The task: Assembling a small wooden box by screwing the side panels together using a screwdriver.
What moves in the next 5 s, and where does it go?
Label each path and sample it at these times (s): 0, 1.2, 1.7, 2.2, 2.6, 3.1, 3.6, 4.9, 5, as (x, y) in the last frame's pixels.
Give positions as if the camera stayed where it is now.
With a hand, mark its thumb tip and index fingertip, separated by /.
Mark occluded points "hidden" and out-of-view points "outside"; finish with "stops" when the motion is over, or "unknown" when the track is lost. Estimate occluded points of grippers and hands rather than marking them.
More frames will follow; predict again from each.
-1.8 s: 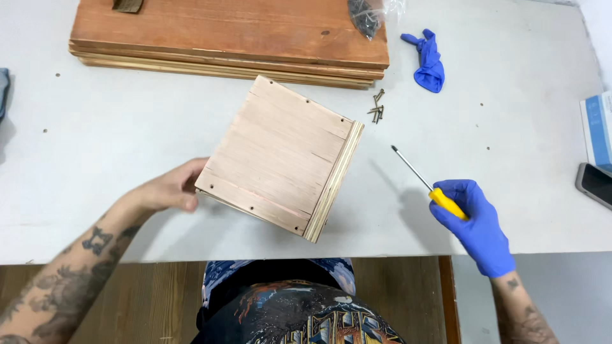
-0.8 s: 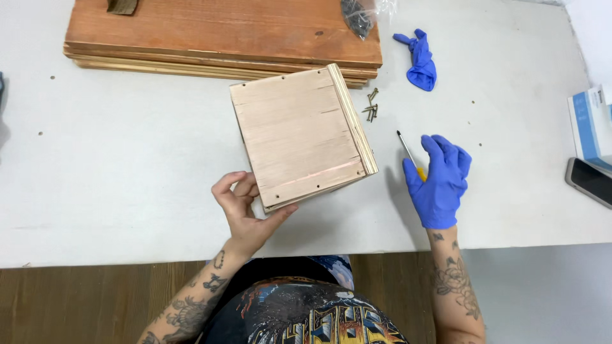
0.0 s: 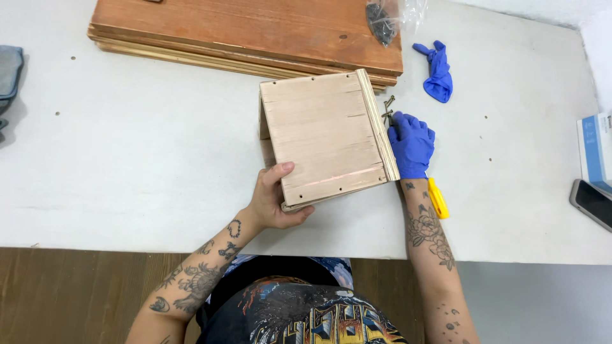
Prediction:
brass screw: hidden hidden hidden hidden hidden (279, 197) (295, 194) stops
left hand: (317, 214)/(296, 166) (310, 208)/(299, 181) (311, 206)/(300, 180) (310, 210)/(305, 179) (312, 206)/(301, 188) (307, 211)/(303, 179) (309, 205)/(300, 177) (302, 203)/(287, 175) (303, 203)/(288, 176)
right hand: (391, 131)/(394, 118) (392, 131)/(390, 127) (435, 133)/(428, 120) (333, 205)/(315, 196) (306, 199)/(288, 191) (304, 201)/(295, 195) (420, 195)/(441, 183) (382, 179)/(387, 159) (377, 173)/(380, 154)

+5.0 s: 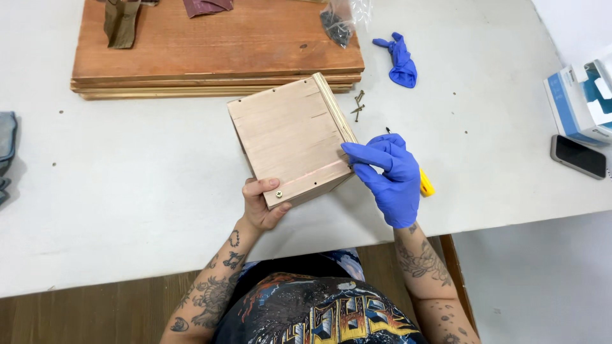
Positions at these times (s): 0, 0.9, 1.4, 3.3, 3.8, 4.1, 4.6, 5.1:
yellow-handled screwdriver: (425, 183) (425, 183) (425, 183) (478, 175) (306, 168) (303, 168) (293, 191) (273, 176)
dark metal screw: (349, 158) (341, 159) (354, 171) stops
left hand: (294, 205)/(275, 182) (295, 206)/(276, 182) (290, 206)/(271, 183) (294, 203)/(283, 181) (300, 205)/(288, 181) (300, 205)/(293, 181) (298, 205)/(290, 183) (297, 204)/(286, 183)
right hand: (350, 162)/(349, 144) (334, 188)/(334, 151) (425, 145)/(425, 99) (554, 195)/(529, 159) (343, 145)/(337, 102) (333, 140)/(328, 103) (323, 183)/(278, 144) (278, 165)/(247, 144)

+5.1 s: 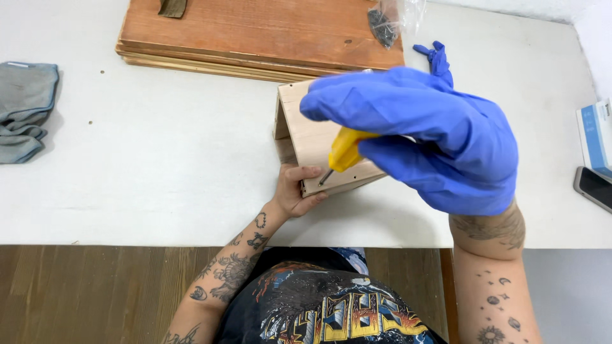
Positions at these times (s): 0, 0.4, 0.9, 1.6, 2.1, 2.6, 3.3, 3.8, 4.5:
yellow-handled screwdriver: (344, 153) (333, 168) (344, 135) (331, 145) (366, 156) (360, 157) (354, 158) (351, 166) (328, 162)
left hand: (323, 194)/(316, 171) (321, 195)/(319, 171) (323, 193)/(319, 177) (322, 194)/(315, 171) (331, 197)/(326, 171) (332, 193)/(327, 168) stops
right hand: (355, 142)/(331, 115) (337, 159)/(300, 137) (312, 159)/(314, 103) (346, 129)/(309, 101) (418, 124)/(400, 116) (391, 134)/(397, 112) (401, 132)/(410, 117) (393, 165)/(397, 131) (385, 146)/(382, 93)

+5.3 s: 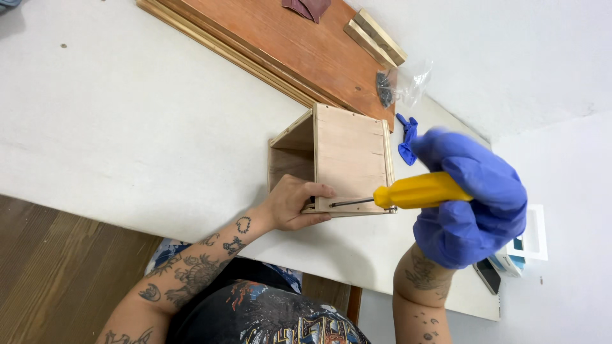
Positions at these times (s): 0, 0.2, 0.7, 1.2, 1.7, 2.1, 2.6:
small plywood box: (339, 161) (339, 160) (338, 160) (333, 163) (330, 169) stops
yellow-handled screwdriver: (404, 194) (410, 192) (407, 183) (421, 184) (436, 188) (416, 193) (421, 179)
brass screw: (332, 205) (333, 205) (348, 205) (375, 214) (404, 224) (390, 222) (390, 218)
left hand: (328, 215)/(330, 191) (328, 215)/(330, 191) (324, 213)/(325, 189) (317, 213)/(317, 189) (310, 214)/(309, 191) stops
right hand: (450, 202)/(454, 170) (442, 178)/(462, 164) (408, 179)/(462, 157) (408, 167)/(467, 155) (462, 181)/(445, 119) (422, 181)/(427, 140) (425, 182)/(446, 126)

